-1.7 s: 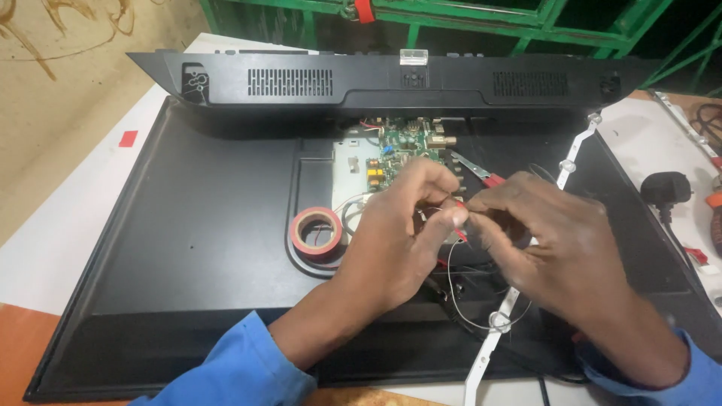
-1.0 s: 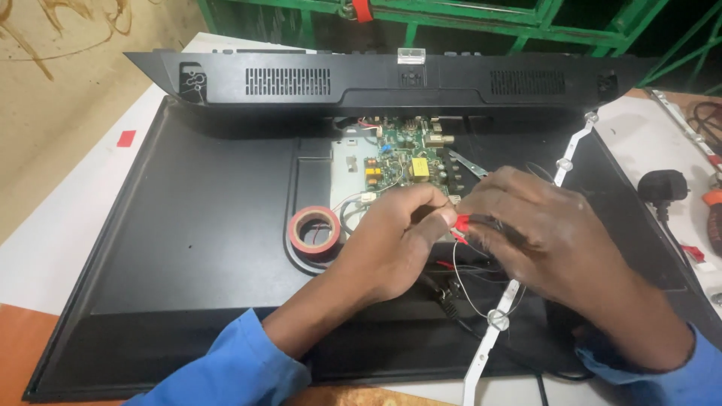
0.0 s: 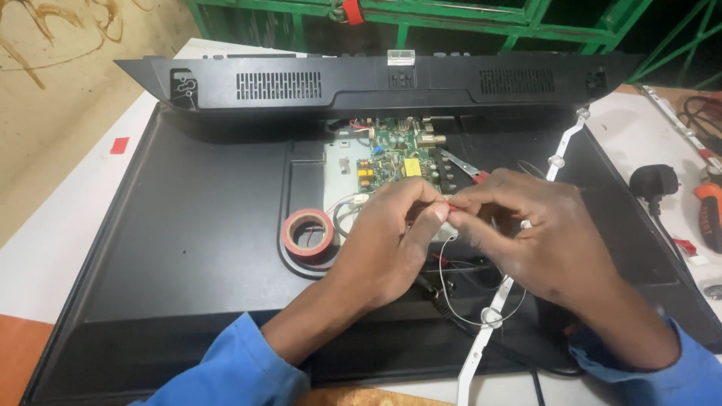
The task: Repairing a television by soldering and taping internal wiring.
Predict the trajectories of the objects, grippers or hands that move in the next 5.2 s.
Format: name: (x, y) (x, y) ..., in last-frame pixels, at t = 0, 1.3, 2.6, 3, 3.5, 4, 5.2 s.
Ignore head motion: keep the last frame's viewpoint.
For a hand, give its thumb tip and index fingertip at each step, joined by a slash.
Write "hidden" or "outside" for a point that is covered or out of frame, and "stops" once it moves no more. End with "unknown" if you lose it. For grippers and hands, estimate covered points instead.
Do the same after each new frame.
red tape roll: (307, 232) (307, 232) (313, 235) (302, 203) (568, 176) hidden (663, 177)
red-handled scissors: (474, 174) (474, 174) (492, 185) (499, 191) (721, 55) (718, 211) outside
black power plug with cord: (653, 182) (653, 182) (653, 182) (653, 182) (653, 182) (653, 182) outside
thin wires with red-taped splices: (452, 210) (456, 205) (456, 237) stops
left hand: (445, 205)/(441, 223) (449, 199)/(445, 220) (320, 261)/(332, 229) (314, 228)/(306, 179) (630, 221)/(621, 158) (654, 137)/(662, 112) unknown
right hand: (454, 218)/(453, 209) (520, 166)/(497, 200) (499, 199)/(494, 178) (477, 178)/(493, 188) (719, 38)/(700, 36) outside outside

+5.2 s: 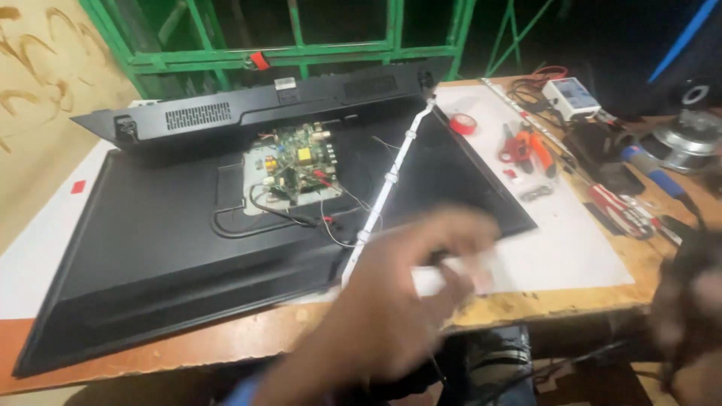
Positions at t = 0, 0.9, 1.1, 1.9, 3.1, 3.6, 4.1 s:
black power plug with cord: (694, 271) (522, 362) (452, 301) (519, 368) hidden hidden hidden
white LED backlight strip: (378, 206) (364, 205) (359, 205) (370, 207) stops
thin wires with red-taped splices: (323, 177) (347, 192) (320, 162) (313, 182) stops
left hand: (478, 269)/(494, 239) (323, 212)/(340, 211) (312, 169)/(317, 178) (508, 362)/(513, 351) unknown
right hand: (718, 148)/(686, 146) (524, 373)/(520, 338) (448, 318)/(451, 274) (509, 396)/(537, 359) (620, 291)/(622, 275) unknown

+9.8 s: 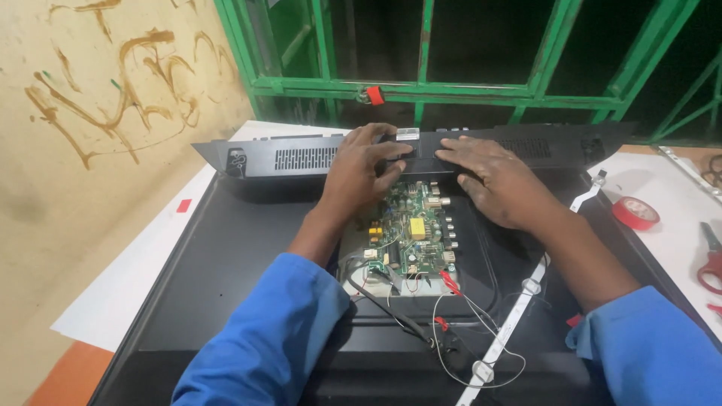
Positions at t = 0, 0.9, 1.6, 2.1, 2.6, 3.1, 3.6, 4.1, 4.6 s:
left hand: (402, 167)/(408, 151) (402, 167)/(407, 148) (401, 166)/(408, 146) (401, 165)/(408, 145) (400, 166)/(408, 146) (400, 166)/(408, 149) (401, 164)/(407, 146) (399, 153)/(410, 126) outside/(612, 365)
right hand: (461, 174)/(438, 152) (460, 176)/(439, 152) (459, 178)/(438, 152) (459, 178)/(439, 152) (459, 179)/(438, 152) (458, 180)/(437, 153) (463, 163)/(444, 144) (513, 155)/(491, 139) (612, 296)/(584, 269)

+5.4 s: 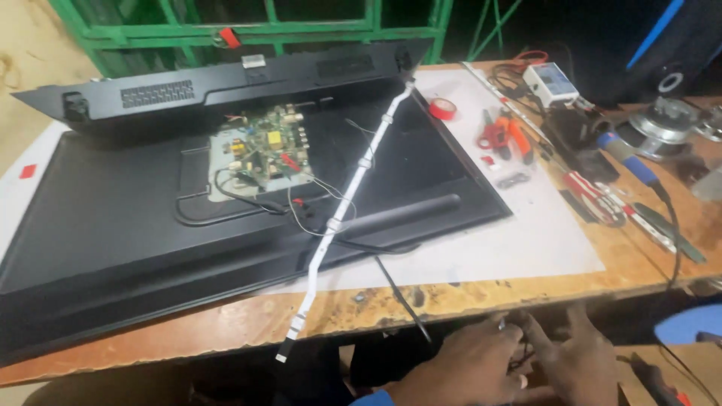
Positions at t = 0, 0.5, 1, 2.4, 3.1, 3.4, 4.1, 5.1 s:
black power plug with cord: (519, 344) hidden hidden (450, 111) stops
thin wires with red-taped splices: (290, 162) (290, 162) (290, 162) (307, 161) (319, 164) (323, 168) (323, 158) (325, 154)
right hand: (523, 323)/(559, 316) (548, 272)/(571, 282) unknown

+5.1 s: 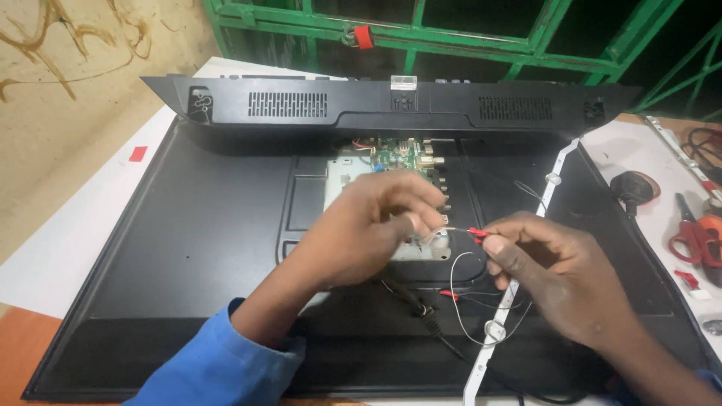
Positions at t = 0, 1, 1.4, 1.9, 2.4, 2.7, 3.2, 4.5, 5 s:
thin wires with red-taped splices: (477, 235) (475, 242) (488, 250) (520, 273) (480, 261) (485, 259) (467, 240) (476, 258) (478, 259)
orange-handled cutting pliers: (713, 231) (713, 231) (713, 231) (713, 231) outside outside (651, 191) (550, 225) (550, 225)
left hand: (418, 220)/(440, 208) (467, 247)/(466, 255) (480, 246)/(472, 262) (557, 254)/(542, 259) (502, 221)/(506, 231) (509, 259)/(505, 254) (467, 235)/(474, 236) (466, 259)/(475, 197) (464, 254)/(473, 210)
right hand: (488, 246)/(479, 250) (487, 247)/(475, 254) (538, 203)/(523, 230) outside (703, 254)/(718, 273) outside (663, 261)/(663, 237) (499, 258)/(495, 268) (500, 256)/(497, 271)

